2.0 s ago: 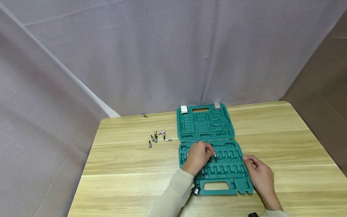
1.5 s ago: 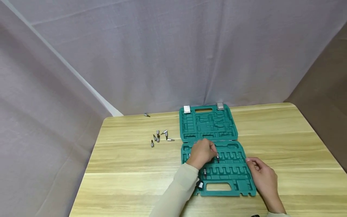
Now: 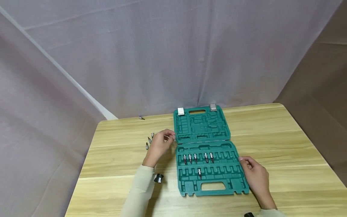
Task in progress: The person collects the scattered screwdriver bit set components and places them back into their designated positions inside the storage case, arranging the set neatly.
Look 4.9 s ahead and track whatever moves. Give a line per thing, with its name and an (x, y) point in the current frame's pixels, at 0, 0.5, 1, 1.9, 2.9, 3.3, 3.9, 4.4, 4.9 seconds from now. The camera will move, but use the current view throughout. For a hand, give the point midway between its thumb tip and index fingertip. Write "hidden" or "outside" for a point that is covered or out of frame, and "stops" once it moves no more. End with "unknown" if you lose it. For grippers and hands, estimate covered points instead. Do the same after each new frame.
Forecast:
slim silver socket bit: (166, 142) (166, 142) (166, 142) (166, 141) (168, 148) (174, 145) (183, 147) (192, 149) (196, 152)
left hand: (180, 135) (169, 139) (168, 144) (169, 142) (172, 145) (179, 144) (187, 143) (197, 145) (202, 149)

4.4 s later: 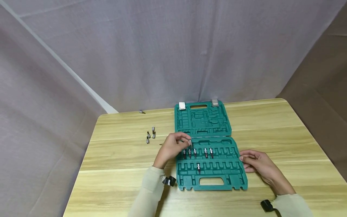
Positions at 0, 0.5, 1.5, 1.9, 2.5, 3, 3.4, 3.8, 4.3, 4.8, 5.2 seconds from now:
slim silver socket bit: (191, 144) (195, 147) (205, 158) (210, 162) (212, 166) stops
left hand: (196, 141) (202, 144) (211, 155) (216, 160) (218, 163) (217, 164) (216, 160) (204, 152) (180, 150) (174, 157) (176, 160)

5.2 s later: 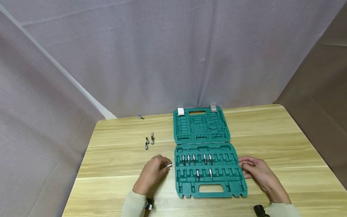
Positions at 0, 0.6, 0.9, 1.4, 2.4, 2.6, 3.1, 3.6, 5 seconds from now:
silver socket bit with thick dark tip: (169, 166) (170, 164) (171, 160) (177, 157) (204, 156) (208, 156) (215, 157) stops
left hand: (175, 166) (177, 164) (178, 159) (183, 154) (209, 151) (213, 151) (220, 152) (223, 155) (221, 153)

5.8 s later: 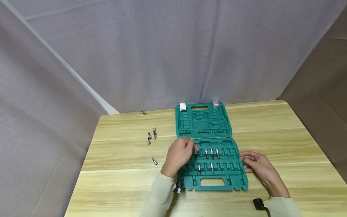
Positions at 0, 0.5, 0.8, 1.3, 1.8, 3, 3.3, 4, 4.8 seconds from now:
silver socket bit with thin dark tip: (155, 162) (155, 162) (155, 162) (155, 162) (156, 162) (164, 160) (170, 159) (184, 156) (198, 158)
left hand: (201, 143) (182, 147) (171, 152) (160, 157) (163, 161) (170, 159) (176, 158) (191, 154) (203, 154)

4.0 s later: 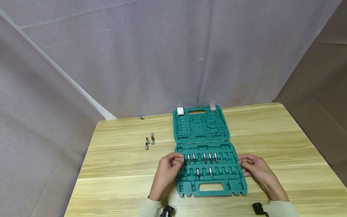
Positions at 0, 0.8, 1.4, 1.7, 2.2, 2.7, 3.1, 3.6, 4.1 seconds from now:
silver socket bit with thin dark tip: (182, 161) (196, 162) (205, 165) (210, 168) (216, 169) (218, 171) stops
left hand: (189, 158) (201, 158) (210, 160) (216, 163) (221, 166) (225, 167) (224, 168) (222, 168) (222, 165)

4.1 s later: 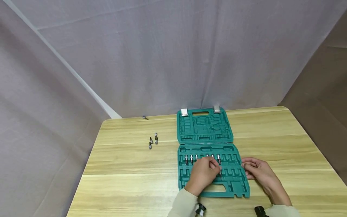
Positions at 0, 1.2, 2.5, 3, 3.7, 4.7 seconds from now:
short silver socket bit with dark tip: (157, 141) hidden (157, 141) (164, 142) (172, 144) (186, 148)
silver socket bit with dark tip: (156, 136) (156, 136) (156, 136) (160, 136) (166, 136) hidden
left hand: (225, 167) (176, 141) (164, 143) (168, 142) (177, 142) (193, 144)

